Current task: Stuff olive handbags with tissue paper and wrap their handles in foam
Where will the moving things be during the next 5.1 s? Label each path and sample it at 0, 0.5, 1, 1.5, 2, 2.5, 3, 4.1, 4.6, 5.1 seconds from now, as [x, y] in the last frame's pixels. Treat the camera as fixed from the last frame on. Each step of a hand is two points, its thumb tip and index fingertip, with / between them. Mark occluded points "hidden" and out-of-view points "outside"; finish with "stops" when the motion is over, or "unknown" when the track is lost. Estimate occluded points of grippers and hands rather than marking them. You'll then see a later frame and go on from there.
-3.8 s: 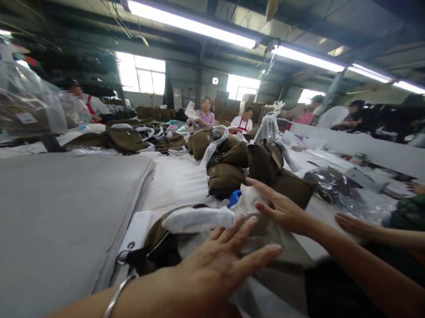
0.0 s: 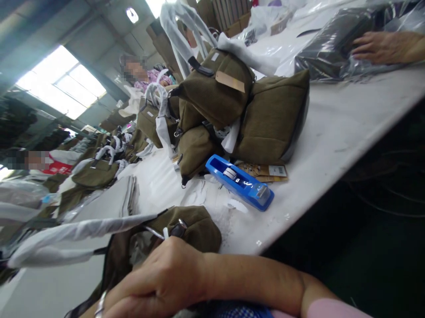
olive handbag with wrapped handles and leopard charm: [163, 247] outside [130, 317] outside outside outside [137, 300] outside outside outside
right hand: outside/[103, 316] [122, 297]/[153, 296] [182, 229]/[187, 213] [179, 227]/[183, 217] [173, 227]/[175, 218] [178, 216]/[177, 200] [190, 198]/[195, 182] [126, 257]/[155, 251] [120, 275]/[119, 251] [148, 242]/[139, 230]

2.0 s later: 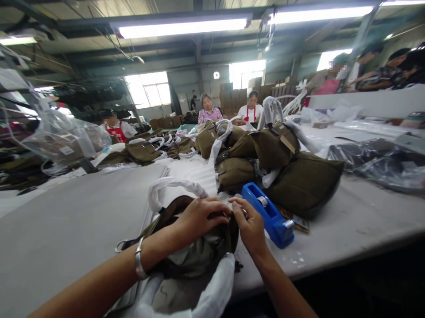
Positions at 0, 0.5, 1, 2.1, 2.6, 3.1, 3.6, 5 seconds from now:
olive handbag with wrapped handles and leopard charm: [193, 252] [194, 239] [198, 234] [192, 249] [192, 247] [190, 241] [183, 264] [119, 257]
left hand: [227, 220]/[228, 217] [208, 222]/[208, 225] [130, 225]/[134, 228] [170, 208]/[167, 228] [196, 216]/[188, 185] [188, 196]/[189, 188] [189, 202]/[184, 175] [97, 179]/[97, 164]
right hand: [234, 204]/[228, 202] [236, 200]/[232, 192] [245, 194]/[244, 189] [224, 196]/[221, 210] [208, 207]/[207, 196] [216, 204]/[214, 193] [206, 204]/[203, 194] [206, 220]/[208, 218]

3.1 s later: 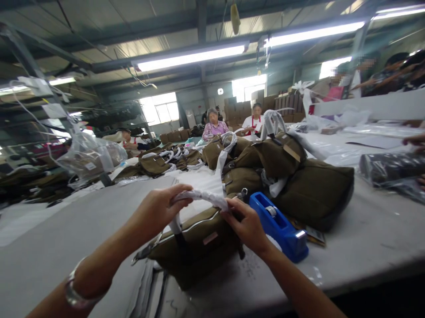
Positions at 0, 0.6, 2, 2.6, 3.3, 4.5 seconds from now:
olive handbag with wrapped handles and leopard charm: [199, 247] [193, 269] [138, 258] [164, 246] [179, 244] [190, 274]
white serrated foam tie strip: hidden hidden [209, 234] [222, 227] [243, 216] [214, 245]
left hand: [196, 203]/[197, 196] [198, 208]/[193, 184] [123, 189]/[123, 176] [148, 184]/[149, 173] [170, 186]/[169, 177] [177, 205]/[187, 196]
right hand: [223, 212]/[221, 201] [214, 212]/[211, 202] [215, 231]/[217, 228] [214, 229]/[218, 229] [239, 211]/[231, 218] [207, 237]/[204, 230]

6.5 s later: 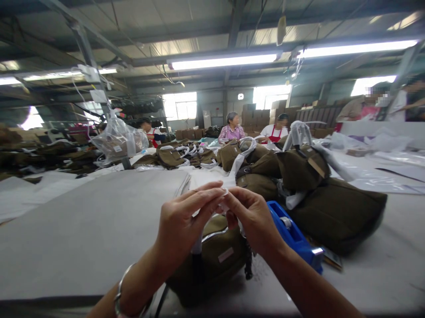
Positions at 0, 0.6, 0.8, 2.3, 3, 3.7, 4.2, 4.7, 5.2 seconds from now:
olive handbag with wrapped handles and leopard charm: [211, 261] [212, 257] [211, 257] [211, 258] [219, 249] [204, 243] [200, 244] stops
white serrated foam tie strip: [224, 194] [224, 194] [221, 197] [214, 195] [228, 204] [231, 218] stops
left hand: [220, 200]/[226, 194] [218, 203]/[225, 197] [215, 198]/[224, 196] [216, 188]/[213, 177] [221, 209]/[224, 194] [243, 255]/[252, 253] [241, 248]/[250, 243] [250, 262]/[257, 245] [248, 247]/[247, 254]
right hand: [223, 193]/[214, 198] [219, 195]/[216, 197] [219, 196]/[216, 199] [220, 204]/[211, 203] [238, 208]/[243, 190] [263, 262]/[254, 251] [260, 259]/[251, 255] [268, 248]/[261, 256] [302, 243]/[308, 228]

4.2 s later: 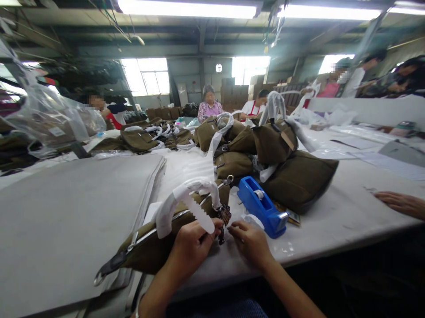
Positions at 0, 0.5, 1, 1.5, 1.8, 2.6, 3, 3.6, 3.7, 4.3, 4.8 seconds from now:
thin plastic tag loop: [225, 230] hidden hidden hidden [227, 227] hidden hidden [227, 205] [226, 205] [216, 203] [220, 203]
left hand: [215, 229]/[224, 223] [222, 243]/[230, 225] [221, 228]/[221, 233] [220, 224]/[222, 229] [223, 230]/[225, 236] [210, 217]/[206, 209] [209, 214]/[207, 207] [209, 214]/[207, 207] [209, 214]/[207, 207] [207, 212]/[208, 207] [210, 206]/[209, 212]
right hand: [235, 232]/[227, 230] [239, 227]/[233, 235] [271, 216]/[277, 202] [233, 237]/[232, 248] [233, 229]/[227, 227] [222, 236]/[218, 237] [235, 215]/[232, 214] [233, 203]/[229, 203] [231, 202]/[227, 202] [223, 202]/[216, 203] [243, 202]/[243, 201]

